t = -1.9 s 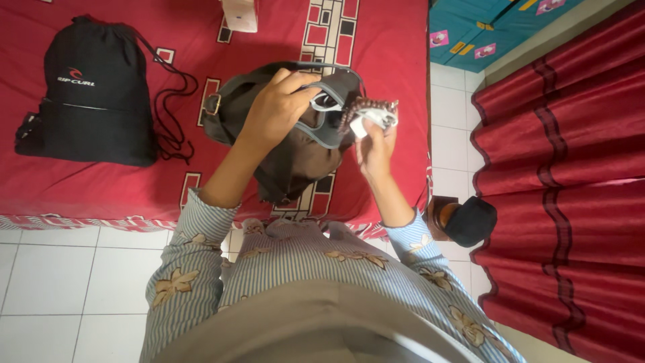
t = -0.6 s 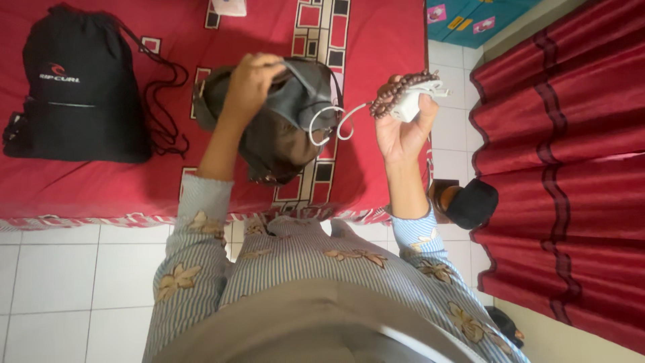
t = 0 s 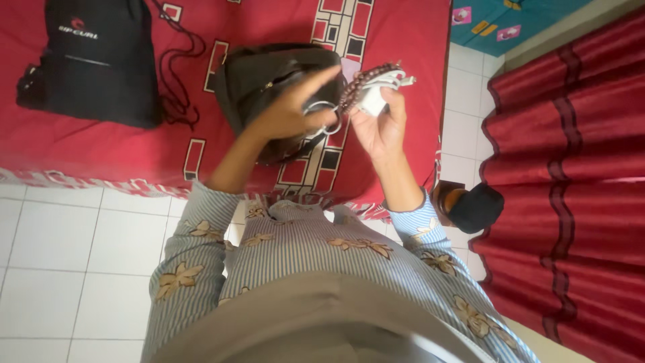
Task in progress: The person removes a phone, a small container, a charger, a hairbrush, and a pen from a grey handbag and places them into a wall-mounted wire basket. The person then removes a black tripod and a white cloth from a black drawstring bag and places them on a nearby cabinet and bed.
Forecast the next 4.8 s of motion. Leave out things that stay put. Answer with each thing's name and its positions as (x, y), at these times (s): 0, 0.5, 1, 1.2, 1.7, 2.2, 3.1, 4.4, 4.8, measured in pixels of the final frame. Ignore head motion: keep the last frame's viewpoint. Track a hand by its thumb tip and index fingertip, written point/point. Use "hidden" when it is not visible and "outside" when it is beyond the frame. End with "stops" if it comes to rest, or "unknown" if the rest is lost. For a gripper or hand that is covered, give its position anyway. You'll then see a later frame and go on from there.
white charger with cable: (376, 96) (374, 131) (377, 174) (379, 185) (374, 238) (448, 341) outside outside outside
brown prayer beads: (363, 82) (356, 120) (353, 160) (354, 167) (345, 191) (432, 304) outside outside outside
left hand: (330, 114)/(335, 75) (348, 147)/(344, 111) (361, 171)/(365, 153) (356, 176)/(364, 165) (343, 167)/(346, 163) (438, 288)/(437, 282) outside outside outside
right hand: (387, 90)/(374, 72) (387, 123)/(371, 109) (380, 172)/(375, 151) (388, 179)/(382, 158) (377, 242)/(378, 206) (455, 350)/(449, 319) outside outside outside

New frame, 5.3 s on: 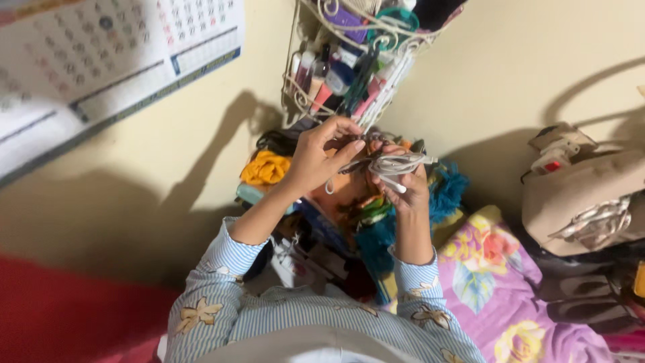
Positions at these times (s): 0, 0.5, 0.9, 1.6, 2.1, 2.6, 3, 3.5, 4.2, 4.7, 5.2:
white charger with cable: (394, 168) (390, 120) (389, 99) (387, 102) (393, 108) (425, 145) (492, 222) (475, 275) outside outside outside
brown prayer beads: (353, 144) (376, 84) (379, 64) (370, 74) (364, 77) (364, 77) (364, 77) (364, 77) hidden hidden hidden
left hand: (361, 143)/(358, 129) (369, 84)/(365, 71) (380, 54)/(375, 43) (372, 59)/(368, 49) (378, 104)/(376, 72) (397, 140)/(410, 103) (415, 204)/(423, 203) (422, 269)/(430, 263) outside outside outside
right hand: (407, 178)/(387, 149) (396, 122)/(391, 95) (398, 97)/(394, 73) (401, 92)/(386, 82) (410, 108)/(396, 99) (459, 138)/(430, 123) (533, 237)/(516, 207) (479, 280)/(487, 283) outside outside outside

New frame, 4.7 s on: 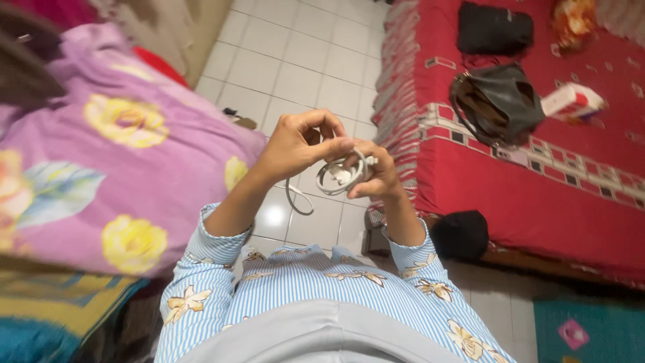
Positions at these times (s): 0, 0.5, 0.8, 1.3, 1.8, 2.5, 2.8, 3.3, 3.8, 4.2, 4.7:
white charger with cable: (343, 173) (421, 106) (442, 97) (519, 98) (507, 81) (576, 69) (591, 100) (584, 137) (516, 177) (501, 183) (504, 170)
left hand: (345, 141)/(339, 141) (400, 94)/(424, 75) (419, 78)/(430, 90) (471, 102)/(468, 100) (531, 70)/(527, 64) (561, 52)/(569, 54) (582, 60)/(594, 65) (570, 96)/(585, 95) (528, 125)/(542, 125) (523, 127)/(537, 127) (527, 102)/(541, 100)
right hand: (349, 198)/(348, 162) (429, 123)/(429, 108) (455, 102)/(456, 94) (520, 99)/(535, 108) (498, 99)/(522, 94) (573, 76)/(583, 81) (604, 102)/(607, 101) (592, 132)/(596, 141) (518, 170)/(523, 179) (502, 174)/(507, 192) (499, 129)/(521, 139)

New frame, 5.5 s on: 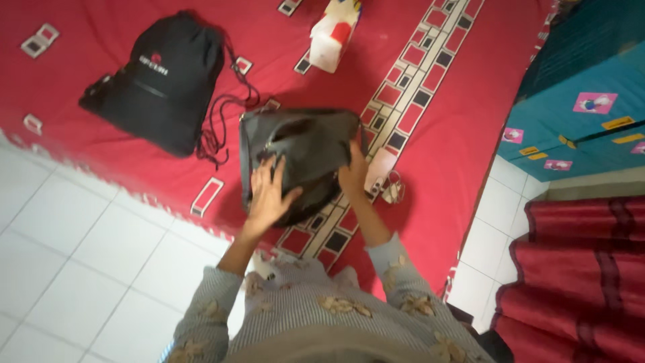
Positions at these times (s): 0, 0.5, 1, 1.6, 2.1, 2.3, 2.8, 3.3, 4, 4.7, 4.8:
grey leather handbag: (300, 161) (333, 172) (311, 178) (318, 175) (296, 165) (286, 156) (279, 154) (293, 179) (319, 181) (282, 165) (284, 164)
wooden folding fan: hidden hidden hidden hidden hidden hidden hidden hidden (322, 173) (369, 188) (375, 187)
blue toothbrush with cap: hidden hidden hidden hidden hidden hidden hidden hidden (311, 180) (395, 178) (400, 179)
left hand: (297, 188)/(281, 156) (287, 167)/(283, 146) (252, 159)/(257, 157) (252, 188)/(264, 145) (284, 144)/(295, 138) (274, 142)/(286, 132) (265, 148)/(280, 140) (284, 176)/(300, 169) (288, 153)/(302, 147) (275, 146)/(283, 125) (276, 145)/(283, 124)
right hand: (341, 153)/(344, 139) (367, 141)/(369, 121) (384, 166)/(359, 158) (373, 150)/(351, 118) (377, 167)/(401, 140) (347, 172)/(382, 163) (306, 194)/(310, 188) (266, 172)/(267, 150) (320, 195)/(323, 180) (402, 178)/(393, 174) (410, 179)/(402, 175)

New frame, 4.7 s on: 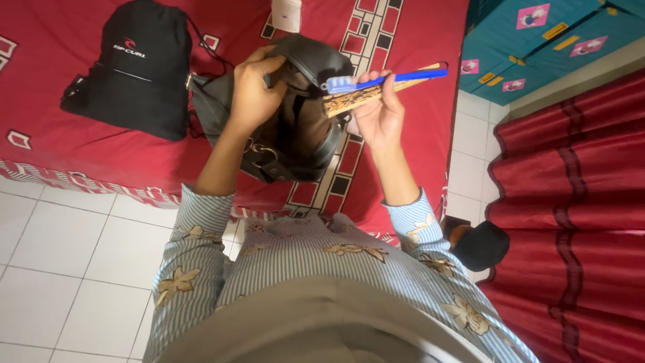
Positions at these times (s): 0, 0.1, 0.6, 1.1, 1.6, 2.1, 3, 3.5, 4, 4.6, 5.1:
grey leather handbag: (280, 113) (281, 113) (296, 113) (275, 116) (275, 116) (275, 116) hidden hidden hidden hidden hidden
wooden folding fan: (368, 95) (371, 96) (377, 103) (351, 112) (334, 116) (456, 201) outside outside outside outside outside
blue toothbrush with cap: (387, 79) (390, 82) (396, 90) (359, 108) (344, 112) (484, 220) outside outside outside outside outside
left hand: (279, 79)/(282, 56) (278, 80)/(281, 58) (290, 88)/(301, 85) (334, 109)/(343, 87) (337, 98)/(339, 92) (495, 218)/(499, 224) outside outside outside outside outside
right hand: (392, 78)/(385, 75) (398, 80)/(392, 77) (400, 91)/(393, 85) (356, 108)/(358, 106) (389, 177)/(402, 150) (460, 260)/(473, 248) outside outside outside outside outside

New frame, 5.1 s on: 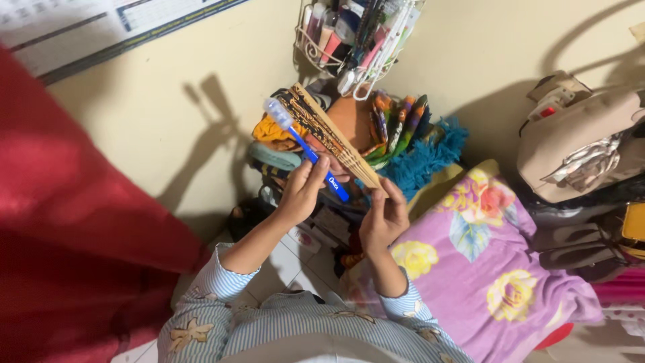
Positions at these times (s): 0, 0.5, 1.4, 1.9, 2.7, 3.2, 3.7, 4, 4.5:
wooden folding fan: (331, 136) (357, 70) outside outside outside stops
blue toothbrush with cap: (306, 150) (329, 75) outside outside outside (320, 16) (320, 42) (331, 35) outside
left hand: (322, 158)/(338, 166) (343, 84)/(357, 95) outside/(381, 7) outside outside (332, 17)/(351, 22) (328, 45)/(345, 36) (331, 47)/(345, 39) (347, 23)/(360, 16)
right hand: (379, 192)/(385, 181) (399, 115)/(409, 105) outside outside outside (335, 61)/(342, 44) (341, 70)/(342, 56) (348, 65)/(351, 50) (427, 5)/outside

